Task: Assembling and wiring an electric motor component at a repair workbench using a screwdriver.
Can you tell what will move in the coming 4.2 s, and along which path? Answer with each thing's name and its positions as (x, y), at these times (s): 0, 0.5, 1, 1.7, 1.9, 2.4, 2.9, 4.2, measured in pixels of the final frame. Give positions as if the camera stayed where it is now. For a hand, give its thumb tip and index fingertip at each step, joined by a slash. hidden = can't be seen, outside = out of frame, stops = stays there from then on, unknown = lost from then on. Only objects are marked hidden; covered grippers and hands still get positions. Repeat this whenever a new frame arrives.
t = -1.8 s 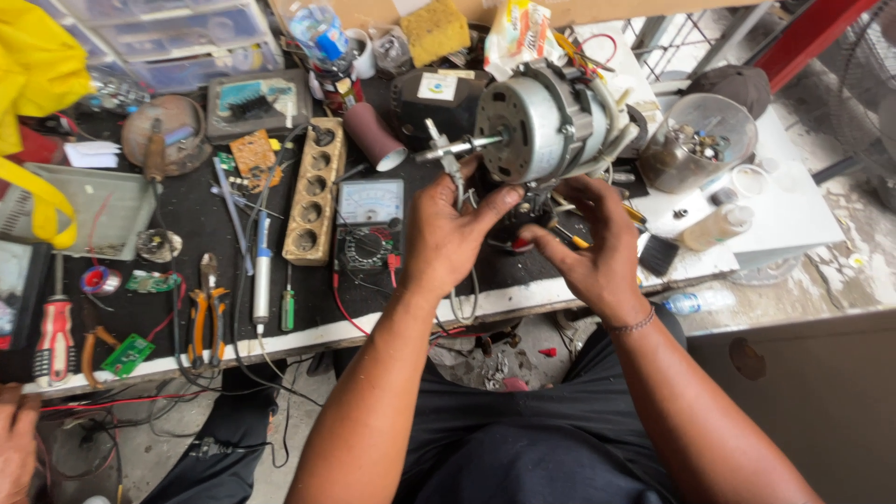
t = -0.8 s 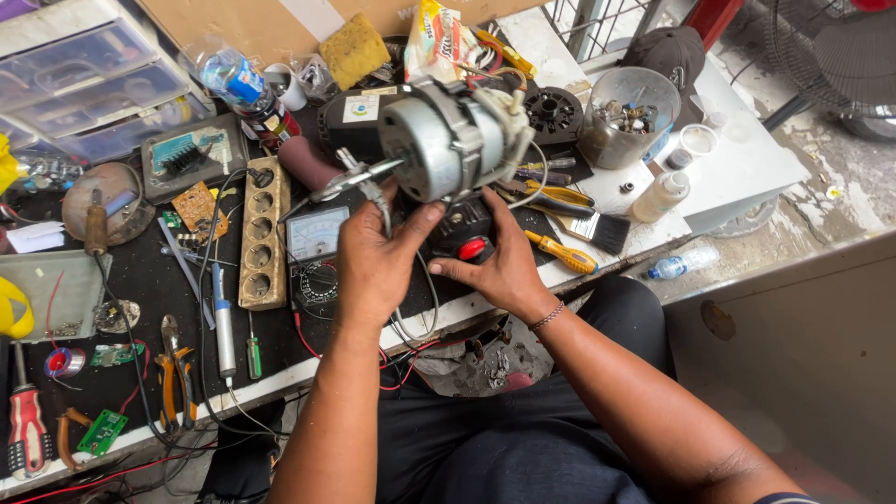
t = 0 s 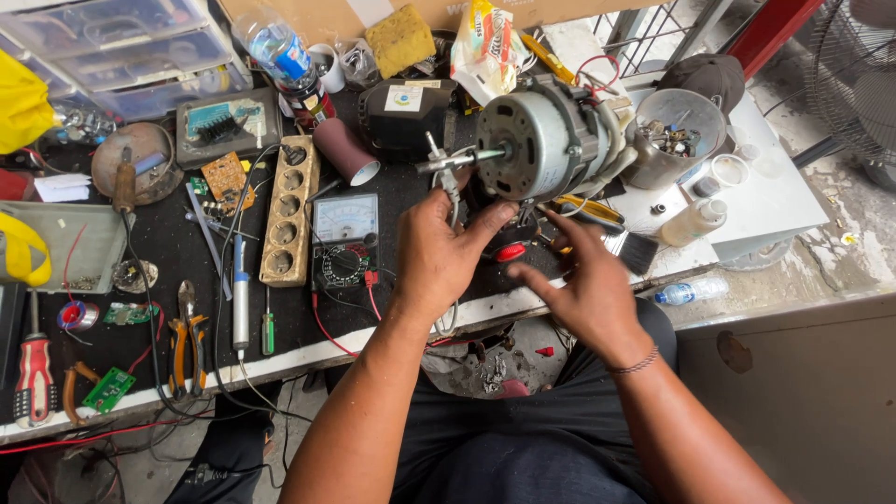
silver fan motor on black base: (543, 154) (551, 153) (541, 151) (560, 147) (568, 147) (558, 146) (563, 144) (534, 157)
grey power plug with cord: (444, 168) (449, 170) (438, 168) (238, 280) (241, 274) (254, 270) hidden hidden
left hand: (516, 205)/(481, 168) (522, 206)/(487, 166) (508, 208)/(475, 167) (253, 303)/(256, 293) (262, 291)/(246, 283) (223, 301)/(246, 258) (250, 260)/(266, 272) (273, 243)/(277, 253)
right hand: (509, 272)/(551, 210) (485, 227)/(498, 184) (489, 223)/(494, 196) (496, 234)/(497, 210) (483, 232)/(505, 220) (486, 237)/(510, 235) (486, 238)/(507, 233) (474, 240)/(467, 210)

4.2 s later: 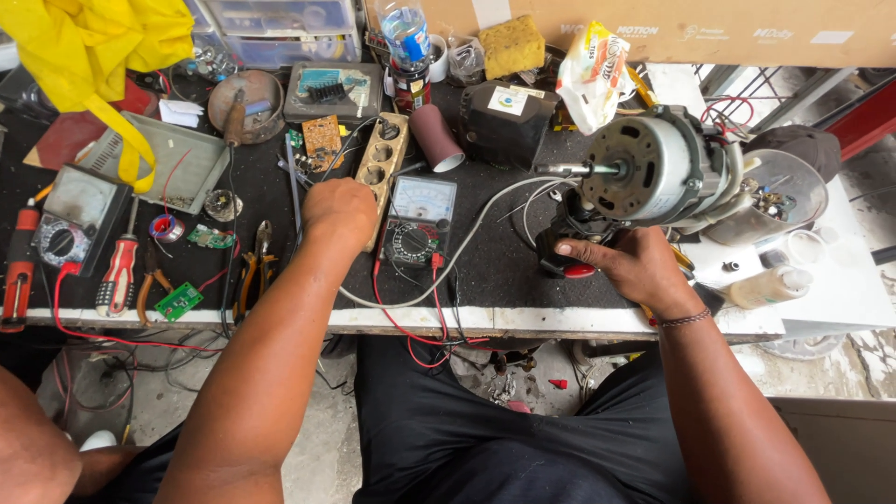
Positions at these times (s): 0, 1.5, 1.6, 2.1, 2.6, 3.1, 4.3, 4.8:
silver fan motor on black base: (644, 178) (625, 173) (623, 170) (619, 169) stops
left hand: (358, 204)/(356, 215) (577, 301)/(584, 309) (574, 279)/(590, 289) (576, 265)/(584, 278) (588, 263)/(577, 278) (583, 264)/(581, 279) (576, 267)/(586, 275) (567, 268)/(586, 276)
right hand: (561, 243)/(560, 214) (568, 256)/(569, 232) (567, 259)/(569, 230) (565, 255)/(568, 227) (563, 249)/(567, 221) (555, 247)/(560, 216) stops

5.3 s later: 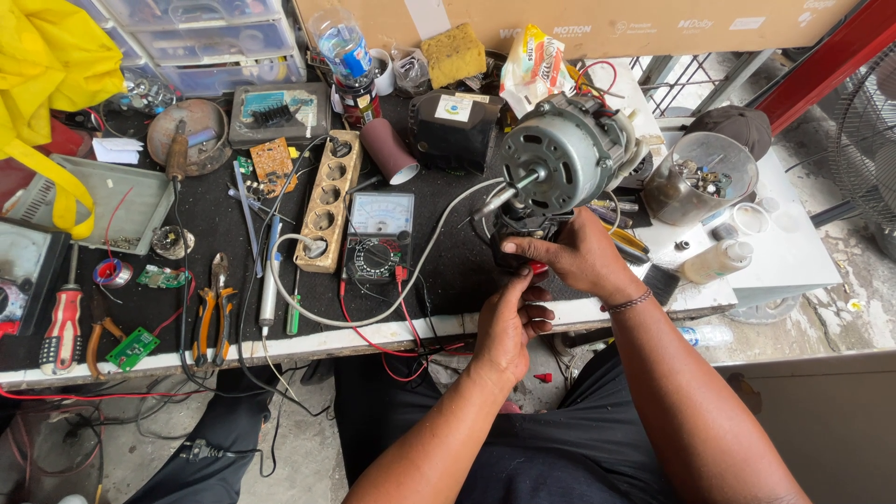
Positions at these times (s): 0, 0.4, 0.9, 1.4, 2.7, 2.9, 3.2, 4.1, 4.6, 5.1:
silver fan motor on black base: (557, 171) (559, 171) (559, 172) (565, 178) (569, 186) (568, 187) (566, 189) (566, 190) (568, 186) (577, 181)
right hand: (512, 249)/(514, 218) (510, 249)/(512, 215) (512, 252)/(513, 218) (521, 260)/(525, 229) (513, 242)/(513, 218) (520, 255)/(520, 235) (515, 251)/(517, 232) (518, 253)/(511, 247) (514, 251)/(514, 230) (524, 241)/(524, 215)

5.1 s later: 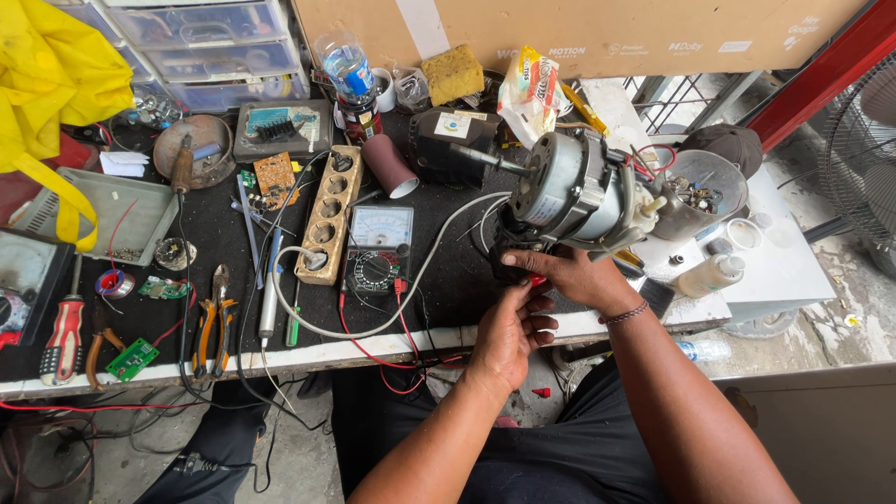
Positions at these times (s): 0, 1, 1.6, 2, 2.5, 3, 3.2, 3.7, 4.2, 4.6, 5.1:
silver fan motor on black base: (571, 196) (569, 185) (564, 179) (559, 177) (555, 175) (553, 175) (552, 174) stops

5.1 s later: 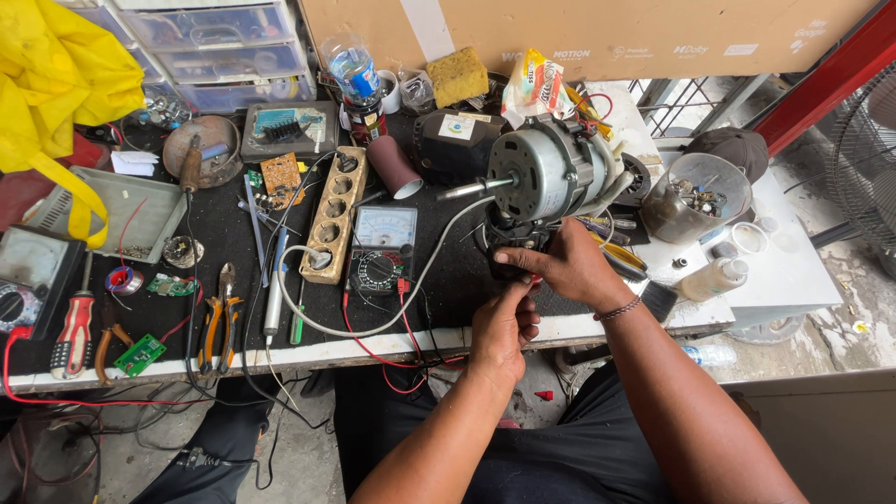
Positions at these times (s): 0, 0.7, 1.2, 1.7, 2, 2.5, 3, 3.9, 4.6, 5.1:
silver fan motor on black base: (549, 179) (557, 188) (556, 189) (555, 197) (555, 201) (552, 203) (553, 204) (558, 197) (560, 187) (558, 184)
right hand: (515, 259)/(518, 239) (508, 254)/(534, 269) (507, 257)/(512, 230) (512, 266)/(513, 243) (514, 262)/(518, 242) (520, 271)/(523, 258) (519, 274)/(523, 265) (510, 263)/(514, 235) (518, 268)/(524, 233) (519, 264)/(529, 249)

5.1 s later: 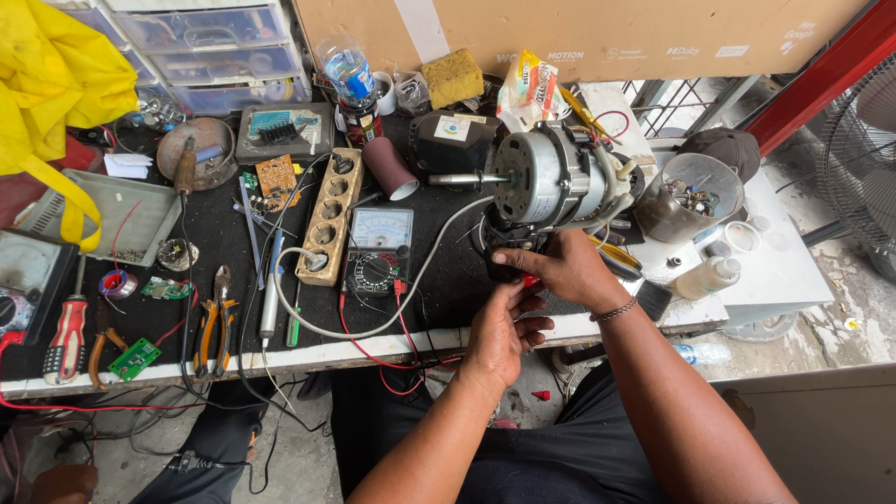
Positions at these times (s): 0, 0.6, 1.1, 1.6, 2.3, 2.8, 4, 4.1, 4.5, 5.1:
silver fan motor on black base: (552, 183) (545, 179) (541, 175) (535, 173) (533, 173) (534, 174) (529, 177) (528, 178) (532, 174) (542, 179)
left hand: (523, 279)/(541, 284) (522, 278)/(541, 284) (523, 278)/(541, 284) (522, 277)/(540, 282) (521, 277)/(539, 283) (523, 276)/(538, 284) (554, 403)/(546, 396) (513, 430)/(513, 420) (298, 221)/(296, 214) (331, 255)/(326, 238)
right hand: (514, 264)/(524, 248) (507, 261)/(507, 234) (502, 260)/(502, 228) (499, 259)/(500, 228) (498, 259)/(500, 228) (496, 260)/(499, 229) (490, 261)/(497, 228) (489, 259)/(502, 243) (489, 271)/(490, 240) (494, 262)/(495, 233)

